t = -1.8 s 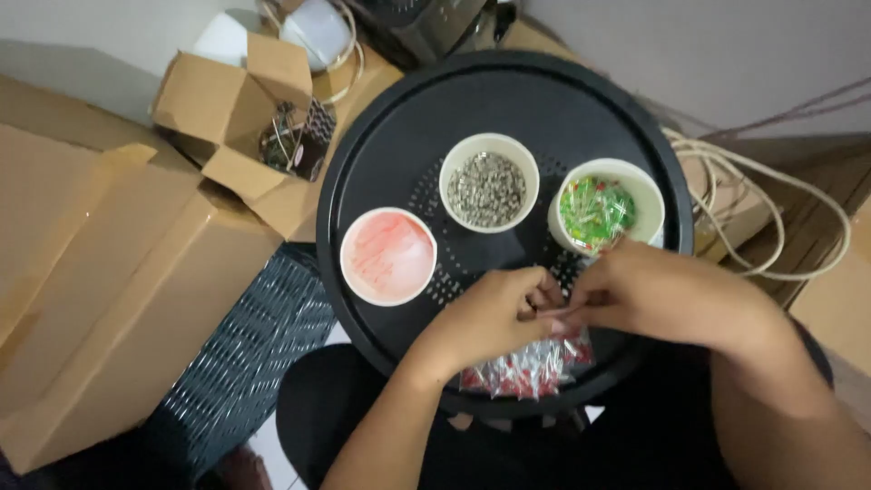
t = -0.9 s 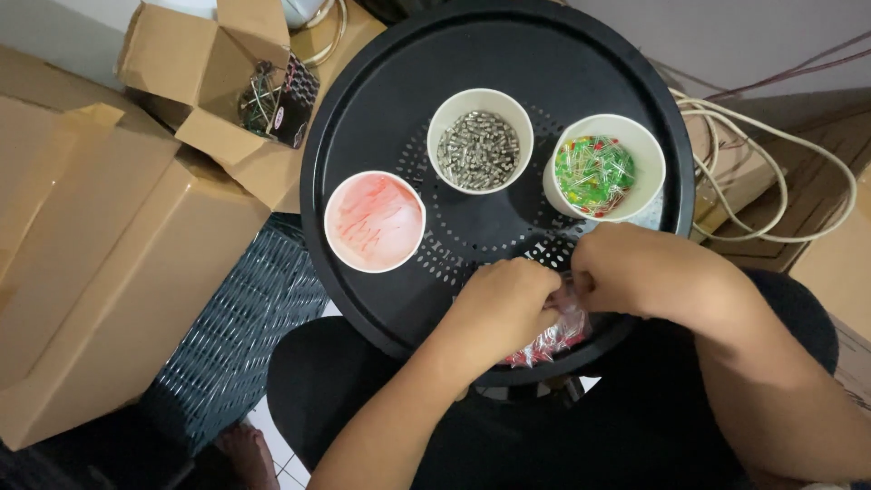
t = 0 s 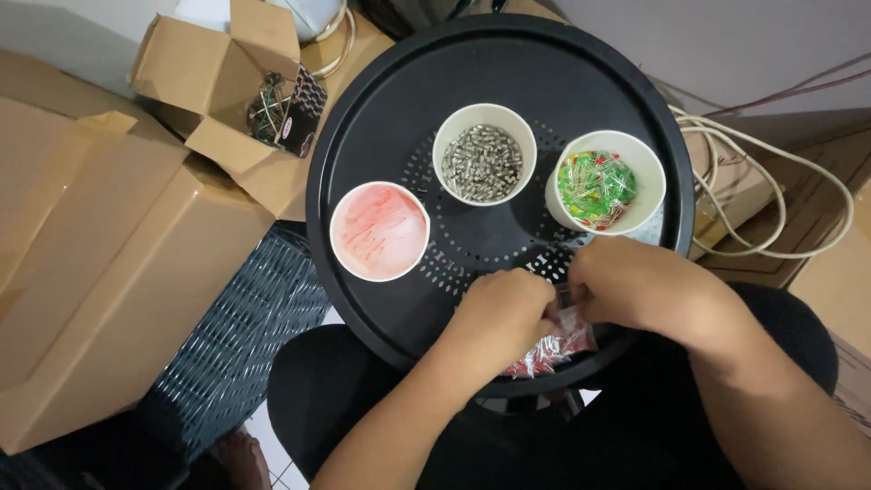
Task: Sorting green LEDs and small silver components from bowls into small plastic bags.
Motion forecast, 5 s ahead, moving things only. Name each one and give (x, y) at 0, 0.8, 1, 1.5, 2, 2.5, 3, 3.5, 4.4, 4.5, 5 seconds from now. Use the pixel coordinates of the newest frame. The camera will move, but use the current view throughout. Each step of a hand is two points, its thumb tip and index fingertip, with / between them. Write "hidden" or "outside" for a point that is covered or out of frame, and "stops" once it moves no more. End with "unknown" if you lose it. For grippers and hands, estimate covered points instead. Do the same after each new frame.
small clear zip bag: hidden hidden hidden hidden (375, 226) (391, 229) (398, 228) (453, 217) (523, 204) (529, 205) (559, 207)
left hand: (555, 331)/(541, 326) (474, 226)/(468, 232) (421, 221)/(416, 213) (406, 223)/(406, 213) (361, 253)/(368, 206) (373, 250)/(375, 246) (355, 259)/(382, 244) (420, 235)/(435, 208) (498, 191)/(519, 173) (512, 192)/(526, 171) (559, 200)/(554, 188)
right hand: (597, 314)/(595, 322) (530, 236)/(533, 221) (526, 218)/(529, 204) (505, 188)/(504, 181) (494, 204)/(494, 189) (543, 200)/(547, 201) (549, 171)/(552, 169) (537, 198)/(536, 192) (541, 208)/(537, 199) (548, 202)/(540, 184) (575, 200)/(570, 189)

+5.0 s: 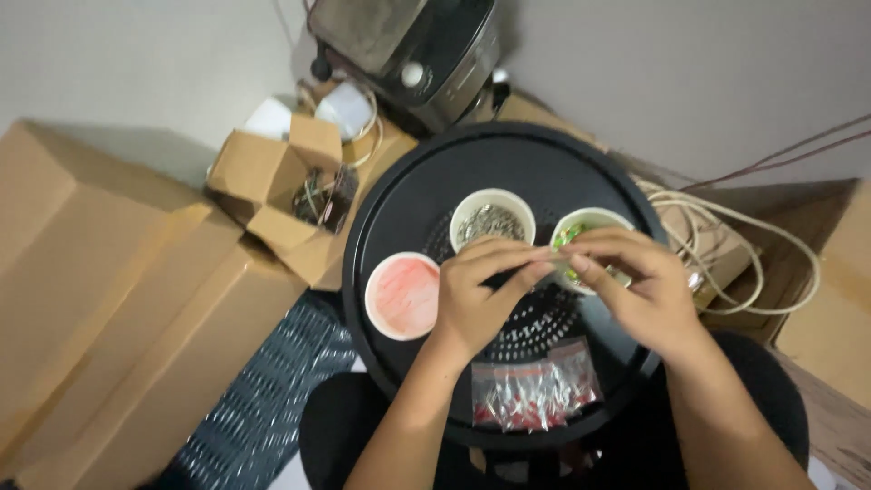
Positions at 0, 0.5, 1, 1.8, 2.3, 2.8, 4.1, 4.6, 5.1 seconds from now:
small clear zip bag: (557, 267) (555, 253) (577, 255) (565, 275) (567, 266) (560, 259) (550, 267) (549, 283) (553, 279)
left hand: (556, 262)/(551, 252) (544, 246)/(547, 233) (560, 257)/(562, 228) (553, 271)/(565, 257) (558, 265)/(565, 242) (551, 258)/(564, 238) (546, 277)/(544, 264) (554, 283)/(545, 267) (554, 284)/(564, 247)
right hand: (570, 261)/(565, 253) (582, 253)/(573, 240) (601, 241)/(600, 229) (595, 260)/(586, 256) (604, 251)/(583, 240) (581, 255)/(567, 248) (570, 261)/(561, 251) (564, 268)/(554, 253) (577, 264)/(573, 262)

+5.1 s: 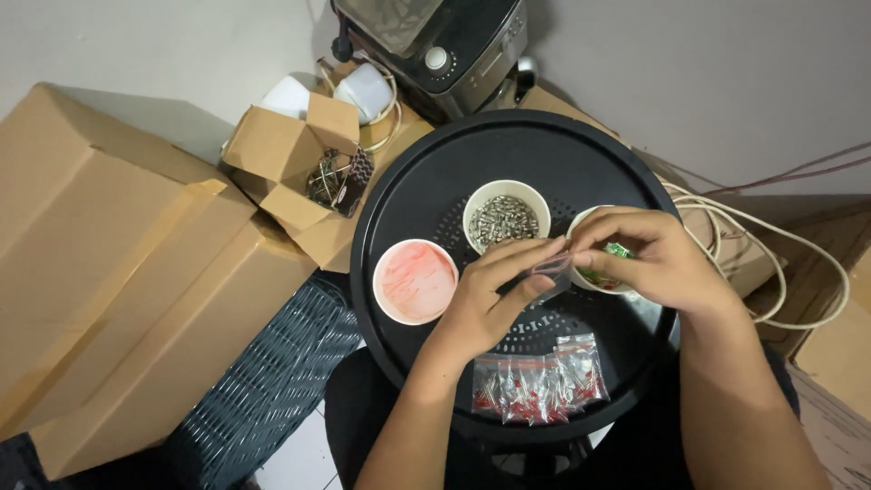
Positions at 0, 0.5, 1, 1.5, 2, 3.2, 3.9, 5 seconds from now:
small clear zip bag: (551, 275) (557, 277) (564, 259) (556, 266) (551, 259) (554, 259) (544, 262) (547, 267)
left hand: (550, 280)/(563, 243) (555, 269)/(558, 246) (548, 255)/(550, 229) (544, 260)/(539, 252) (548, 258)/(530, 221) (549, 263)/(544, 257) (554, 265)/(536, 232) (567, 289)/(541, 240)
right hand: (576, 260)/(573, 259) (569, 266)/(569, 249) (557, 253)/(559, 228) (554, 247)/(554, 237) (552, 248)/(551, 241) (562, 253)/(551, 237) (565, 251)/(555, 248) (552, 284)/(546, 269)

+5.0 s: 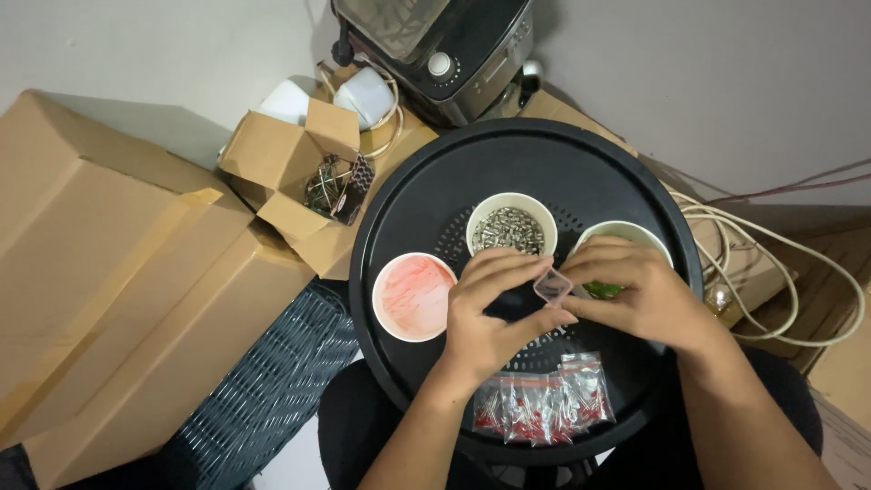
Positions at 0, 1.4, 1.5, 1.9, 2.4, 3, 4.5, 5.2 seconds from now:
small clear zip bag: (553, 287) (572, 314) (571, 315) (562, 312) (556, 299) stops
green LED: hidden hidden hidden (611, 249) (588, 278) (562, 294) (558, 296) hidden
left hand: (574, 313)/(547, 261) (582, 339)/(576, 294) (581, 339)/(575, 294) (575, 339)/(566, 293) (571, 325)/(556, 278) stops
right hand: (557, 304)/(551, 288) (614, 260)/(630, 280) (614, 259)/(618, 268) (624, 247)/(621, 257) (619, 267)/(607, 268) (592, 292)/(588, 285) (587, 298)/(579, 285) (596, 266)/(599, 280)

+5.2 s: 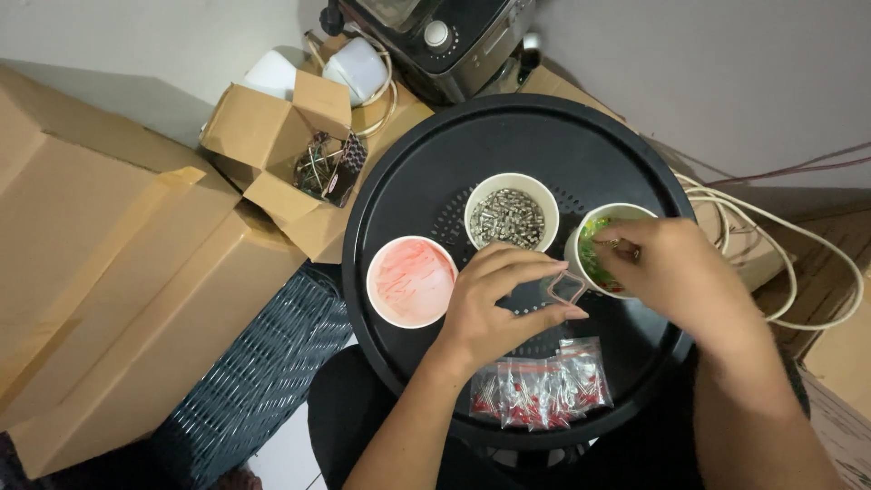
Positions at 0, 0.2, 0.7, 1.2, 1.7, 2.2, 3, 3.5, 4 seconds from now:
green LED: hidden hidden hidden (590, 262) (564, 278) hidden hidden hidden hidden
right hand: (600, 252)/(603, 266) (594, 257)/(617, 275) (600, 238)/(593, 223) (605, 264)/(603, 243) (583, 289)/(574, 271) (614, 245)/(613, 226) (582, 256)/(582, 245) (591, 250)/(589, 249) (594, 256)/(604, 269)

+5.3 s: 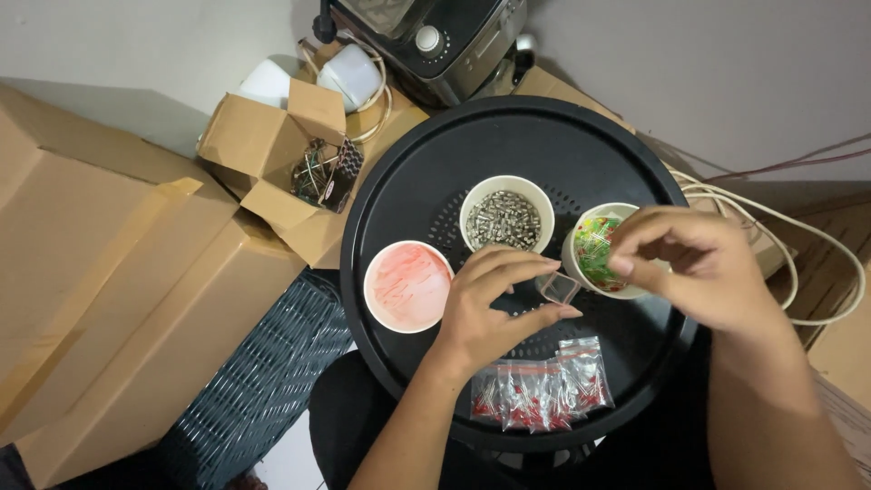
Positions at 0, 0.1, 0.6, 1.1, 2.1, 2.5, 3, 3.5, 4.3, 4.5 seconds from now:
green LED: (603, 274) (583, 284) (563, 290) hidden hidden hidden hidden hidden hidden hidden
green LED: hidden hidden hidden hidden hidden (592, 241) (560, 286) (559, 287) hidden hidden
right hand: (612, 265)/(614, 263) (594, 284)/(601, 285) (579, 299)/(581, 295) (599, 260)/(598, 255) (590, 240)/(587, 251) (598, 233)/(601, 231) (577, 288)/(572, 278) (586, 286)/(574, 273) (598, 256)/(607, 267) (596, 251)/(607, 272)

